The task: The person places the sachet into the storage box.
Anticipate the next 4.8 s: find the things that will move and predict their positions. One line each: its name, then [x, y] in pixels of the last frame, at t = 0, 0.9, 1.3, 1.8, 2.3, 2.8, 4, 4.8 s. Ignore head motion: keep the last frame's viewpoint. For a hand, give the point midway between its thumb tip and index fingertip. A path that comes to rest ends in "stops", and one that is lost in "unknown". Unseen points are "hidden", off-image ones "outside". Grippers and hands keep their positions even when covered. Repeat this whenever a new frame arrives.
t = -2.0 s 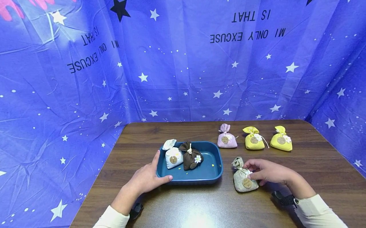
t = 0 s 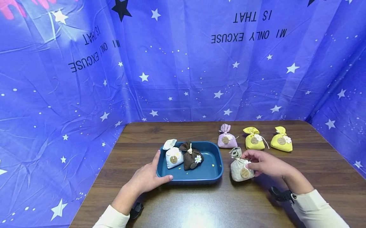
gray fabric sachet: [241, 168] [233, 155] [229, 153] [223, 150] [217, 149] [212, 150] [204, 152] [201, 152]
right hand: [244, 164] [237, 152] [232, 149] [226, 146] [220, 146] [215, 146] [207, 148] [204, 148]

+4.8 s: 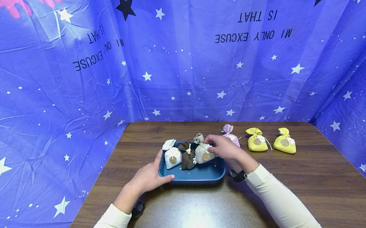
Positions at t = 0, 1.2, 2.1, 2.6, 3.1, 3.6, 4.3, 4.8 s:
gray fabric sachet: [204, 152] [208, 158] stops
right hand: [207, 148] [215, 146] [253, 137] [274, 137] [290, 137] [292, 138] unknown

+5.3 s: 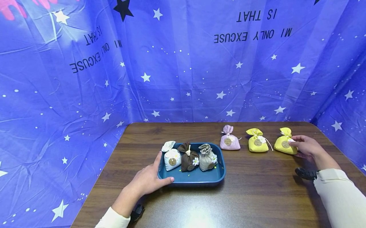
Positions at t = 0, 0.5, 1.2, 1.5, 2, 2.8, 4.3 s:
yellow fabric sachet: [286, 144] [286, 143] [282, 142] [280, 143] [277, 142] [262, 141] [220, 145]
right hand: [291, 142] [291, 142] [286, 140] [284, 140] [282, 140] [267, 139] [225, 142]

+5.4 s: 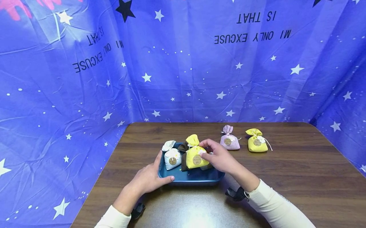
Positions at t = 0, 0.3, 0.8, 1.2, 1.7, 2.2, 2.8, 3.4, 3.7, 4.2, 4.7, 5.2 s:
yellow fabric sachet: [196, 156] [189, 159] [180, 164] [174, 166] [171, 167] [170, 169] [173, 170] stops
right hand: [199, 152] [192, 155] [182, 160] [176, 162] [172, 164] [172, 167] [177, 161] [192, 148] [201, 143] [219, 138] [240, 137] [257, 136]

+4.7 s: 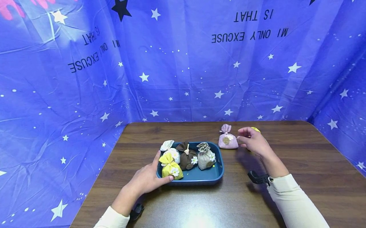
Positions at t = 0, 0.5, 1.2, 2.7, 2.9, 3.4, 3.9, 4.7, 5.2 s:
yellow fabric sachet: [256, 130] [256, 130] [256, 130] [254, 142] [254, 142] [254, 142] [253, 143] [249, 142] [243, 140]
right hand: [239, 135] [255, 135] [262, 135] [258, 139] [258, 139] [259, 139] [260, 140] [257, 138] [252, 136]

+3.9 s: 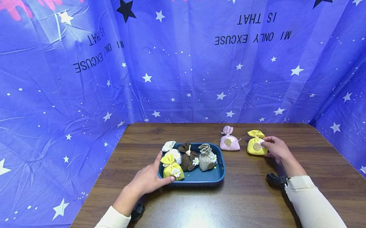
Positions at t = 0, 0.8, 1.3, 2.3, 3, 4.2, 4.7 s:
yellow fabric sachet: [257, 145] [253, 144] [248, 141] [232, 141] [219, 145] [202, 155] [194, 161]
right hand: [262, 142] [258, 140] [254, 138] [239, 137] [225, 140] [208, 150] [200, 156]

